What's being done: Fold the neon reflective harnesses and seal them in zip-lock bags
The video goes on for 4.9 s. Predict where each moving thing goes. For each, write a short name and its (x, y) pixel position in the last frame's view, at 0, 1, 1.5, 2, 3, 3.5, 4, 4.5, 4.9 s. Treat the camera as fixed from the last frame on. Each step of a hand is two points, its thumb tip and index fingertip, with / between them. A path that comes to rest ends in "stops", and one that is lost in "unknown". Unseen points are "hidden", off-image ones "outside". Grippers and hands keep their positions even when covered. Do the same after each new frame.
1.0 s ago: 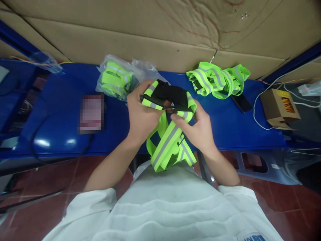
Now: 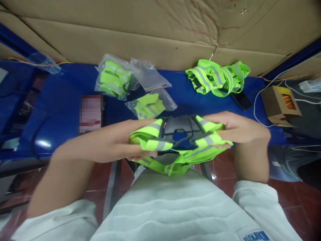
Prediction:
neon reflective harness: (180, 142) (171, 133) (180, 129) (181, 125) (179, 132) (177, 131) (177, 137) (179, 135) (173, 135)
right hand: (208, 142)/(204, 139) (179, 129)/(172, 123) (181, 112)/(184, 119) (187, 118)/(182, 109) (189, 125)/(186, 111) (204, 122)/(192, 101) (179, 129)/(179, 134) (176, 120)/(172, 122) (170, 142)/(164, 123)

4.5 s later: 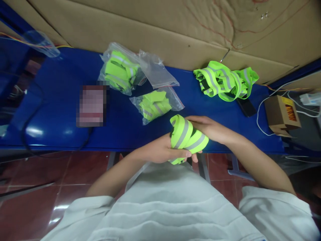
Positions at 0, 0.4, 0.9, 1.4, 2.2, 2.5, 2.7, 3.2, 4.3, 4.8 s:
neon reflective harness: (187, 137) (182, 137) (188, 135) (179, 137) (185, 138) (179, 137) (180, 136) (185, 131) (183, 128) (186, 129)
left hand: (195, 156)/(198, 158) (193, 153)/(194, 156) (194, 155)/(195, 158) (189, 152)/(190, 156) (190, 156)/(189, 147) (189, 147)/(187, 142) (191, 150)/(187, 148) (196, 156)/(198, 140) (192, 145)/(196, 142) (191, 154)/(184, 133)
right hand: (185, 121)/(179, 122) (178, 145)/(172, 123) (188, 124)/(184, 125) (177, 152)/(171, 120) (186, 119)/(179, 123) (179, 138)/(174, 117) (175, 146)/(173, 116) (180, 134)/(178, 112) (188, 140)/(181, 108) (181, 129)/(181, 110)

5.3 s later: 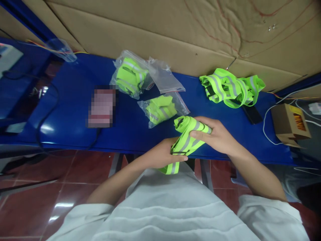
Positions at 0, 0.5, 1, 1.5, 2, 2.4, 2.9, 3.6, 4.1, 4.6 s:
neon reflective harness: (189, 137) (186, 140) (179, 138) (184, 133) (194, 118) (194, 108) (191, 115) (190, 123) (195, 107) (191, 105)
left hand: (189, 159)/(187, 151) (189, 160)/(187, 155) (186, 152)/(183, 148) (189, 155)/(188, 145) (195, 139)/(192, 145) (195, 125)/(190, 129) (192, 130)/(187, 131) (191, 136)/(182, 141) (185, 112)/(175, 99) (190, 116)/(186, 94)
right hand: (188, 133)/(186, 126) (191, 124)/(181, 130) (183, 134)/(178, 120) (180, 136)/(187, 117) (201, 99)/(189, 103) (209, 90)/(187, 98) (202, 96)/(187, 103) (193, 117)/(185, 102) (205, 100)/(203, 95) (198, 112)/(201, 94)

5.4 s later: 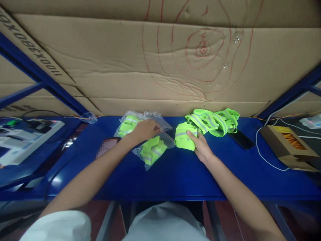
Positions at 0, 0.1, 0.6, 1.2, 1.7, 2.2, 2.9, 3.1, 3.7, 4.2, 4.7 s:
neon reflective harness: (186, 136) (185, 137) (180, 143) (177, 149) (182, 145) (176, 147) (171, 146) (172, 144) (175, 145) (171, 146) (168, 144)
clear zip-lock bag: (160, 126) (162, 126) (164, 120) (162, 123) (169, 116) (159, 125) (154, 125) (153, 126) (154, 130) (154, 125) (149, 120)
left hand: (160, 129)/(159, 129) (161, 128)/(161, 131) (169, 136)/(171, 136) (167, 144)/(174, 137) (160, 136)/(160, 124) (172, 141)/(173, 130) (169, 138)/(174, 135) (168, 138)/(171, 130) (166, 135)/(176, 135) (171, 140)/(171, 130) (168, 140)/(170, 129)
right hand: (188, 130)/(188, 126) (186, 132)/(185, 128) (179, 140)/(181, 129) (172, 149)/(174, 133) (179, 144)/(183, 132) (184, 142)/(184, 135) (175, 148)/(175, 135) (177, 144)/(177, 132) (180, 141)/(177, 130) (177, 144)/(173, 133) (171, 151)/(176, 138)

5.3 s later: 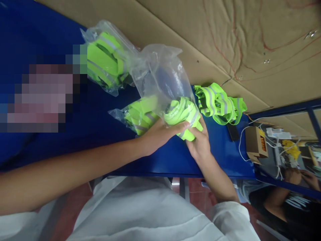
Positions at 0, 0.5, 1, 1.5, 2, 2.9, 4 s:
neon reflective harness: (183, 118) (184, 117) (177, 115) (171, 111) (172, 108) (192, 120) (180, 138)
clear zip-lock bag: (163, 80) (153, 87) (162, 85) (161, 98) (166, 99) (193, 121) (180, 138)
right hand: (188, 124)/(192, 110) (191, 124)/(195, 113) (186, 124)/(187, 119) (187, 124)/(184, 128) (187, 126)/(192, 122) (198, 118)/(205, 118) (187, 155)/(184, 141)

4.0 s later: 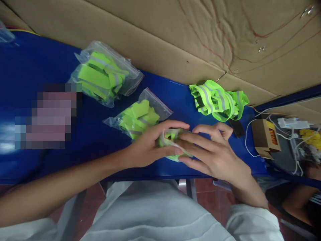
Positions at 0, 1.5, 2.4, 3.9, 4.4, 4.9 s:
neon reflective harness: (172, 143) (168, 152) (166, 147) (170, 141) (169, 145) (173, 141)
clear zip-lock bag: (172, 142) (168, 151) (167, 145) (172, 138) (172, 142) (173, 139)
left hand: (183, 152)/(188, 126) (176, 143)/(186, 136) (174, 138)/(178, 127) (176, 139)/(177, 116) (176, 146)/(179, 125) (172, 149)/(174, 128)
right hand: (180, 159)/(176, 145) (179, 166)/(175, 148) (175, 162)/(170, 144) unknown

